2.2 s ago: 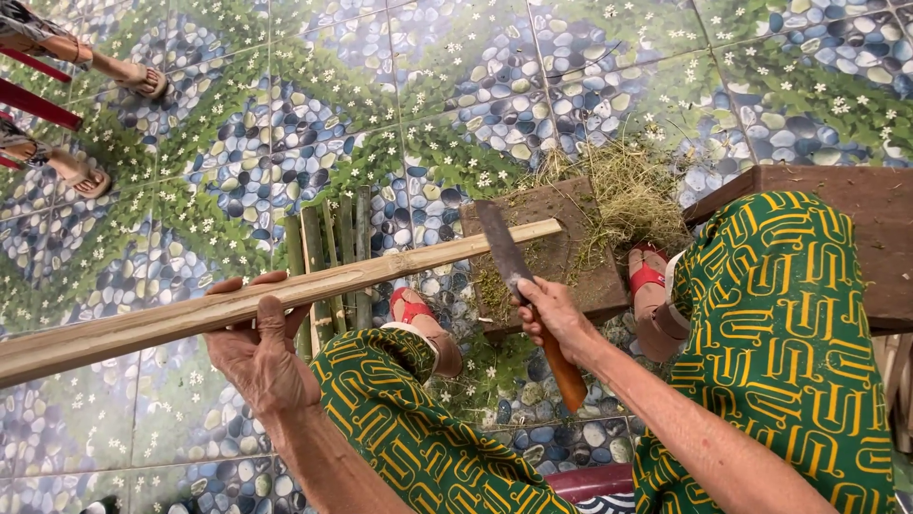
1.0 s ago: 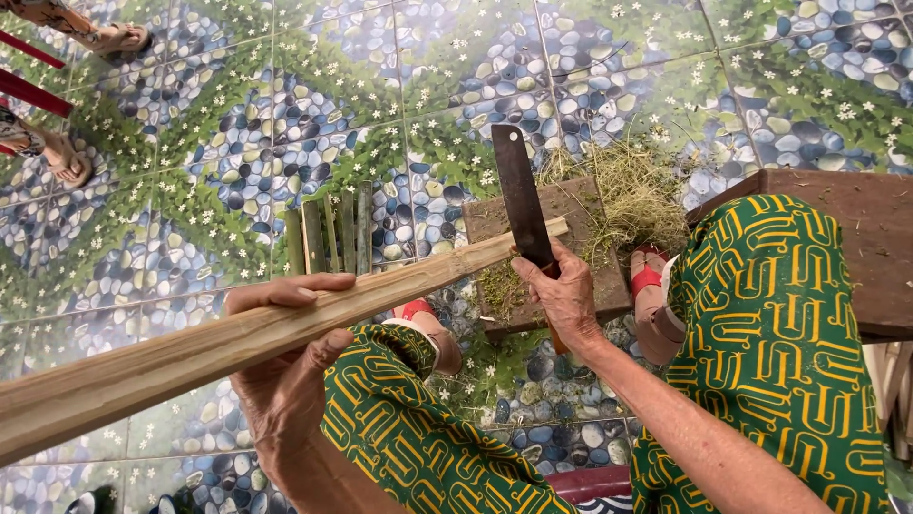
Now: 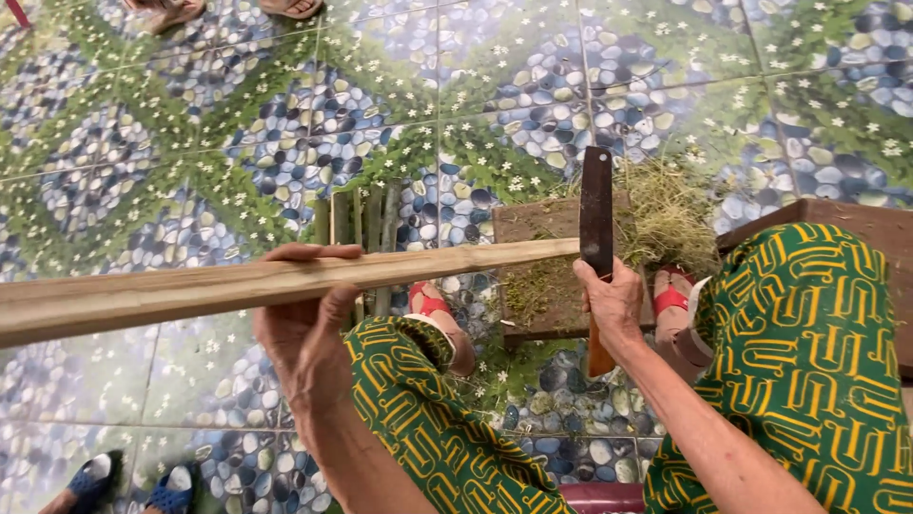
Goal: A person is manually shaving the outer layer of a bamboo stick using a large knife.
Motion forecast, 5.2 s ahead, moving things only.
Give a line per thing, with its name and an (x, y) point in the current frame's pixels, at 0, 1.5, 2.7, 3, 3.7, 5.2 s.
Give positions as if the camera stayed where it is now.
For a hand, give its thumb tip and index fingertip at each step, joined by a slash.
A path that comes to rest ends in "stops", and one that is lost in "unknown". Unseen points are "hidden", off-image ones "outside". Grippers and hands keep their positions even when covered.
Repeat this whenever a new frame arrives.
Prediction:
long split bamboo strip: (314, 277) (341, 269) (343, 337) (352, 313) (362, 270) (351, 272)
large knife with wooden handle: (598, 257) (545, 295) (580, 253) (604, 258) (616, 283) (568, 263)
left hand: (351, 281)/(314, 257) (322, 268)/(289, 255) (418, 353)/(394, 309) (388, 337)/(354, 292) (323, 270)/(291, 253) (329, 262)/(291, 262)
right hand: (578, 263)/(582, 274) (538, 284)/(534, 302) (558, 259)/(565, 255) (582, 261)/(588, 262) (615, 277)/(611, 273) (574, 281)/(573, 260)

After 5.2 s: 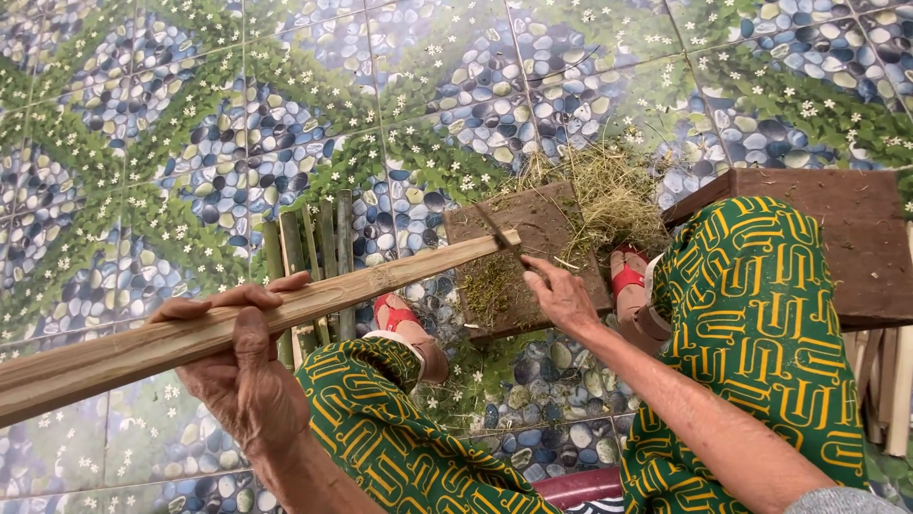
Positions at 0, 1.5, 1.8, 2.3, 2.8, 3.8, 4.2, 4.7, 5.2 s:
large knife with wooden handle: (522, 260) (529, 260) (522, 261) (532, 264) (536, 262) (549, 278) (543, 255) (529, 255) (544, 245)
left hand: (252, 305)/(208, 313) (244, 307)/(200, 313) (243, 308)/(201, 316) (240, 307)/(200, 317) (240, 308)/(196, 317) (246, 316)/(192, 304) (270, 329)/(221, 323) (274, 330)/(227, 324) (264, 329)/(217, 317)
right hand: (530, 277)/(526, 256) (533, 276)/(531, 255) (531, 278)/(528, 255) (536, 278)/(533, 256) (539, 277)/(537, 257) (548, 270)/(543, 263) (527, 268)/(531, 249) (511, 264)/(520, 267) (523, 251)/(530, 252)

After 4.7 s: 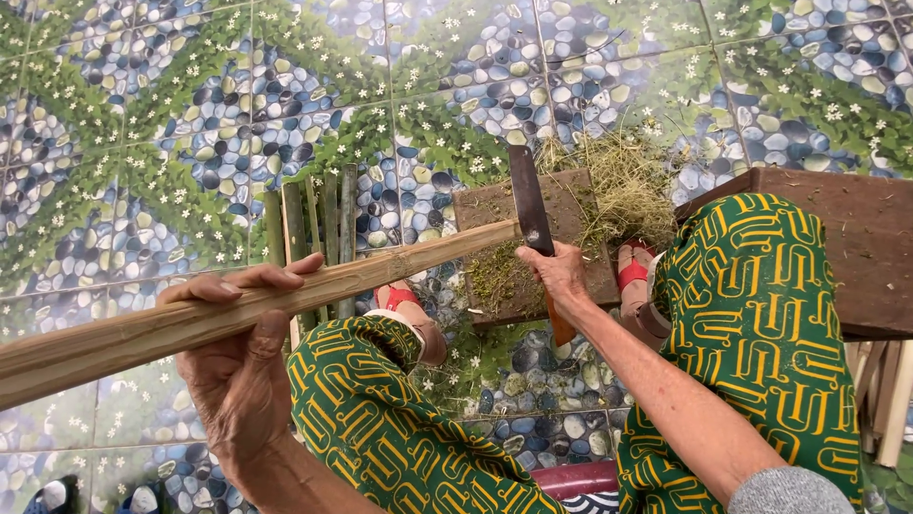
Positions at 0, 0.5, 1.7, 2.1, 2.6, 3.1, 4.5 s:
long split bamboo strip: (278, 298) (282, 294) (281, 291) (283, 292) (283, 289) (267, 278) (284, 282)
large knife with wooden handle: (539, 243) (556, 234) (540, 238) (539, 234) (547, 228) (579, 248) (567, 274)
left hand: (279, 306)/(228, 297) (268, 304)/(218, 289) (268, 303)/(217, 288) (268, 304)/(220, 289) (266, 299)/(213, 284) (242, 278)/(196, 262) (215, 285)/(217, 282)
right hand: (521, 251)/(529, 255) (534, 238)/(541, 240) (519, 243)/(526, 248) (520, 241)/(526, 240) (526, 234)/(531, 232) (562, 243)/(555, 236) (569, 260)/(562, 264)

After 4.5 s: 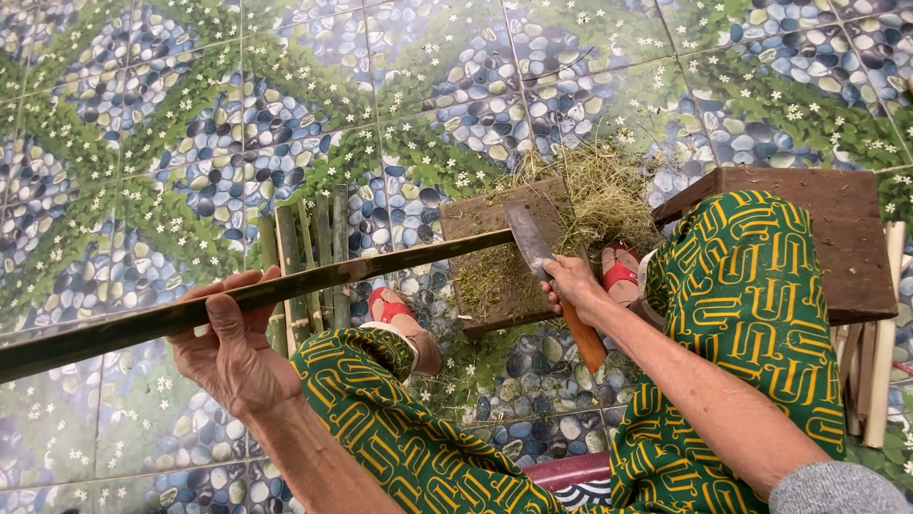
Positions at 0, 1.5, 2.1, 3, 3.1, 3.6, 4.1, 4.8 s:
long split bamboo strip: (274, 291) (258, 293) (247, 296) (256, 294) (261, 293) (264, 290) (268, 290) (255, 291)
large knife with wooden handle: (548, 277) (518, 290) (490, 293) (520, 285) (534, 282) (527, 289) (506, 295) (485, 295)
right hand: (548, 263)/(543, 268) (511, 271)/(509, 282) (489, 275)/(485, 290) (517, 269)/(511, 280) (531, 266)/(524, 277) (524, 270)/(517, 284) (500, 278)/(498, 295) (476, 281)/(474, 298)

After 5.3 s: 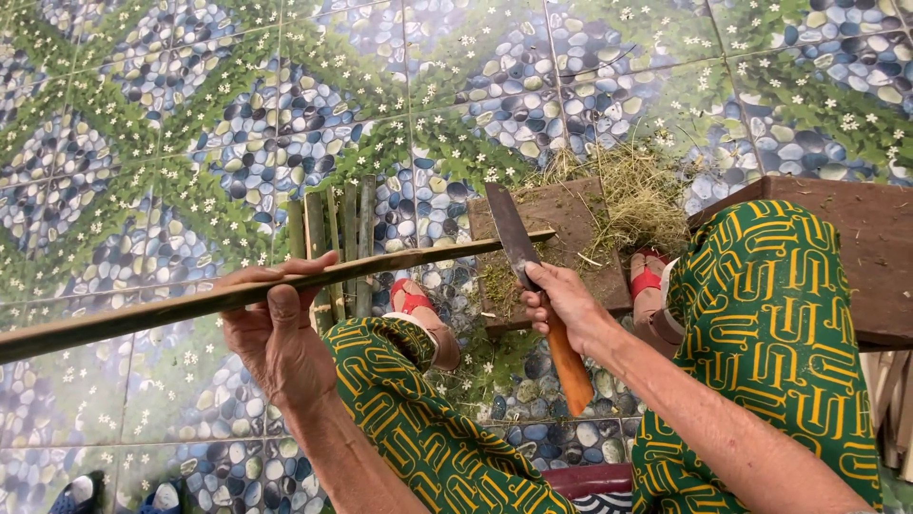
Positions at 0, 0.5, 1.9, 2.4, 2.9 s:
large knife with wooden handle: (532, 286) (519, 298) (510, 309) (515, 303) (493, 310)
left hand: (276, 283)/(273, 279) (289, 289)/(288, 283) (304, 291)/(302, 285) stops
right hand: (528, 267)/(524, 281) (510, 282)/(508, 301) (498, 285)/(498, 310) (504, 279)/(503, 302) (489, 289)/(489, 316)

